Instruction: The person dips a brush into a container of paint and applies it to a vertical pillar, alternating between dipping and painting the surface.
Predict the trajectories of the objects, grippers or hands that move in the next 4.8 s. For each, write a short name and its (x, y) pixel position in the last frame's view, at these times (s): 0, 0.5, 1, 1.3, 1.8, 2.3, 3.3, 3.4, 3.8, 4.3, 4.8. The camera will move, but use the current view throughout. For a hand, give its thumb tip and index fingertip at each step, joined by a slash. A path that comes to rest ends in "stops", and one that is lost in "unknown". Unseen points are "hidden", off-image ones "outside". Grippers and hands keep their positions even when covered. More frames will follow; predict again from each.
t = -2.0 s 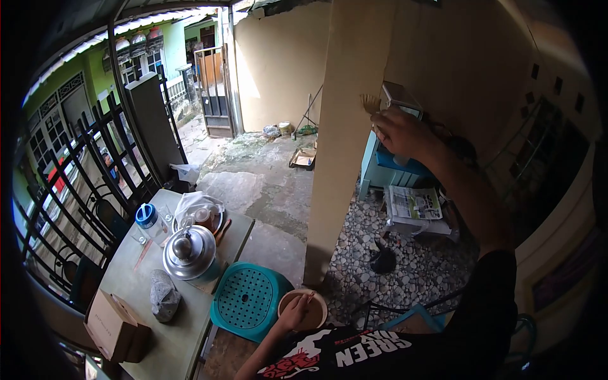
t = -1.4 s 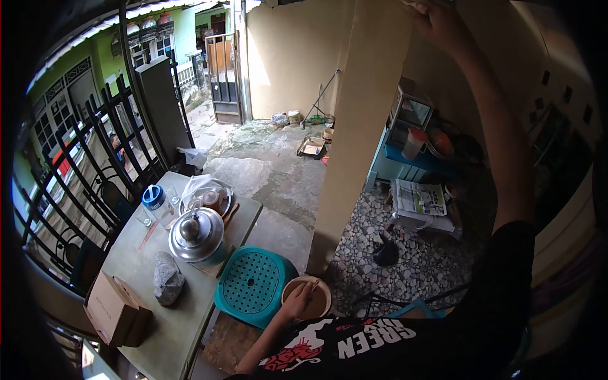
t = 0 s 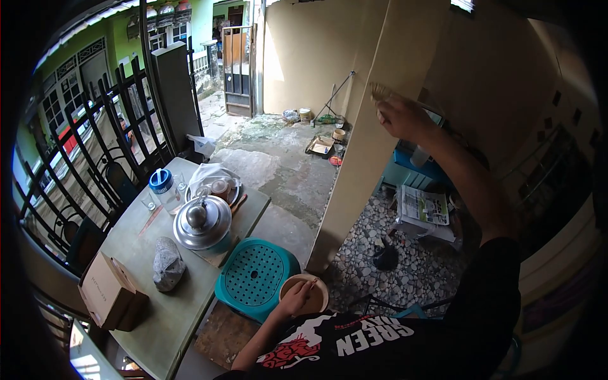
paint brush: (382, 99) (401, 39) (376, 79) (392, 34) (369, 130) outside outside outside (414, 109) outside (394, 103)
left hand: (309, 284)/(313, 290) (312, 287)/(316, 285) (310, 289)/(313, 290) (312, 287)/(315, 291) (311, 287)/(313, 292) (313, 288)/(316, 289) (318, 284)/(320, 289) (319, 285)/(322, 288) (321, 285)/(324, 289) (317, 292)/(322, 282) (311, 293)/(316, 279)
right hand: (383, 117)/(383, 109) (402, 42)/(399, 34) (384, 97)/(384, 91) (396, 41)/(390, 29) (373, 140)/(375, 133) (401, 10)/(404, 3) outside outside (419, 115)/(419, 111) outside (398, 110)/(400, 107)

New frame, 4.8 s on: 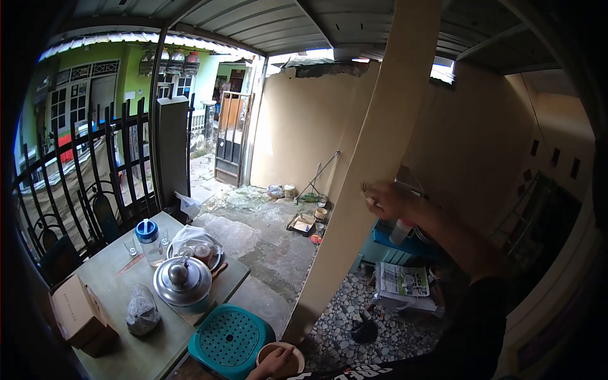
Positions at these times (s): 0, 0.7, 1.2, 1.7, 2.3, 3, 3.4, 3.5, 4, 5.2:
paint brush: (369, 193) (402, 52) (370, 153) (359, 167) (395, 79) (363, 176) (406, 46) (399, 55) (405, 43) (401, 150)
right hand: (371, 199)/(374, 196) (402, 60)/(402, 52) (375, 153)/(376, 150) (362, 188)/(363, 180) (395, 84)/(391, 70) (363, 184)/(367, 180) (405, 58)/(407, 49) (398, 69)/(398, 61) (408, 54)/(405, 45) (403, 161)/(401, 151)

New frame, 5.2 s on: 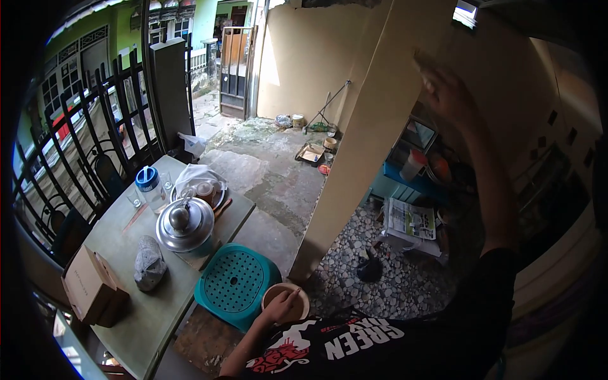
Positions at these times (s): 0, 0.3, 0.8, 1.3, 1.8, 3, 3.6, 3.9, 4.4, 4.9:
paint brush: (425, 72) (378, 223) (335, 313) (304, 314) (312, 296) (322, 305) (321, 310) (322, 310) (327, 303) (405, 198)
small paint bucket: (286, 304) (280, 314) (280, 318) (294, 309) (303, 299) (304, 301) (303, 302) (299, 302) (297, 303) (295, 307)
left hand: (295, 294)/(296, 298) (288, 302)/(292, 309) (280, 302)/(288, 315) (299, 290)/(306, 305) (307, 277)/(308, 291) (313, 293)/(313, 291) (314, 290)/(313, 293) (314, 291)/(313, 296) (304, 292)/(306, 295) (302, 290)/(304, 302)
right hand: (427, 85)/(424, 73) (383, 229)/(382, 224) (350, 313)/(344, 311) (300, 317)/(302, 315) (309, 304)/(306, 301) (334, 304)/(329, 304) (334, 309)/(328, 307) (336, 309)/(330, 307) (347, 301)/(339, 300) (405, 213)/(409, 200)

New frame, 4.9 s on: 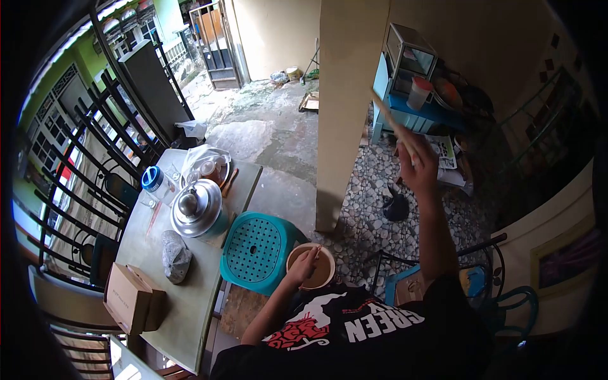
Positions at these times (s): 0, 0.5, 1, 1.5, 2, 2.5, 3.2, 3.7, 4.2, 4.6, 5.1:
paint brush: (397, 128) (375, 82) (372, 93) (357, 84) (347, 88) (332, 107) (318, 51) (327, 116) (352, 70) (347, 137) (358, 100)
small paint bucket: (311, 266) (314, 268) (311, 269) (310, 271) (308, 272) (303, 274) (297, 274) (297, 273) (305, 272) (306, 270) (310, 269)
left hand: (314, 248)/(319, 259) (318, 251)/(323, 262) (319, 252)/(322, 263) (317, 256)/(320, 263) (316, 259)/(321, 261) (309, 258)/(313, 267) (305, 257)/(309, 267) (306, 257)/(310, 267) (314, 257)/(316, 267) (317, 256)/(320, 263) (322, 256)/(322, 266)
right hand: (401, 146)/(402, 130) (385, 112)/(378, 90) (381, 110)/(373, 94) (364, 111)/(358, 93) (355, 99)/(349, 86) (337, 131)/(334, 115) (324, 73)/(320, 53) (326, 128)/(327, 118) (351, 98)/(351, 80) (352, 148)/(350, 136) (367, 124)/(363, 105)

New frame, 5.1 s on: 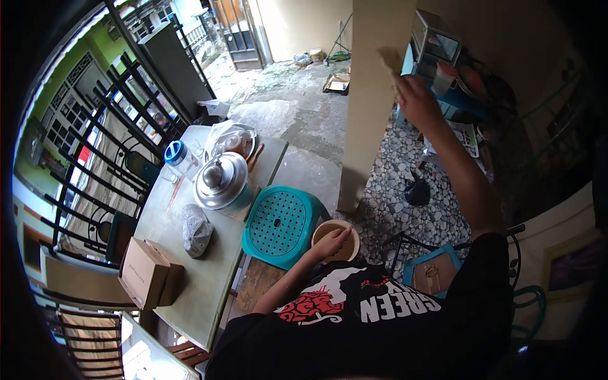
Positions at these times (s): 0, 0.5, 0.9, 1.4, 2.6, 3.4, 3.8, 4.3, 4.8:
paint brush: (391, 72) (412, 42) (404, 41) (389, 82) outside (363, 59) outside (353, 123) outside
small paint bucket: (335, 242) (335, 246) (332, 247) (326, 250) (321, 254) (322, 252) stops
left hand: (349, 229)/(348, 240) (348, 230)/(347, 241) (342, 233)/(343, 243) (338, 234)/(338, 245) (333, 241)/(335, 245) (333, 239)/(334, 247) stops
right hand: (400, 96)/(396, 77) (417, 57)/(413, 40) (408, 70)/(403, 48) (390, 95)/(387, 79) outside (364, 62)/(359, 52) outside (355, 129)/(356, 122) outside

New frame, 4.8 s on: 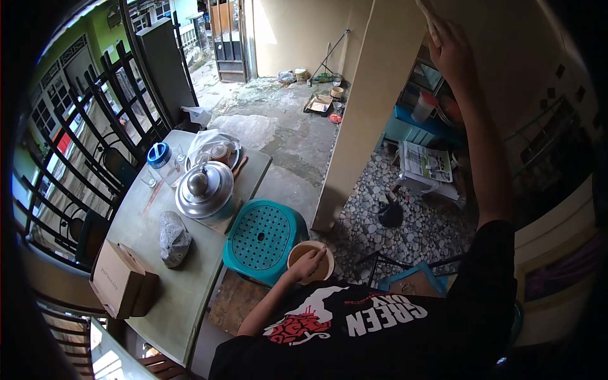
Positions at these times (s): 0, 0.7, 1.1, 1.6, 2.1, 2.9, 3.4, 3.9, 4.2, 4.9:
paint brush: (430, 21) (382, 128) (395, 77) (392, 115) (391, 85) (348, 183) (365, 255) (367, 246) (353, 243) (365, 232)
small paint bucket: (311, 263) (315, 260) (317, 259) (314, 261) (315, 264) (306, 273) (317, 268) (339, 238) (346, 234) (357, 228)
left hand: (324, 250)/(322, 259) (327, 247)/(325, 258) (328, 247)/(325, 258) (325, 247)/(323, 258) (328, 249)/(326, 260) (318, 261)/(317, 270) (324, 257)/(325, 268) (336, 223)/(346, 234) (354, 215)/(352, 233) (366, 208)/(362, 220)
right hand: (431, 37)/(428, 17) (383, 132)/(381, 122) (393, 102)/(395, 85) (392, 123)/(389, 108) (390, 110)/(390, 93) (350, 196)/(351, 185) (379, 261)/(373, 258) (372, 245)/(371, 243) (355, 245)/(353, 239) (365, 233)/(363, 231)

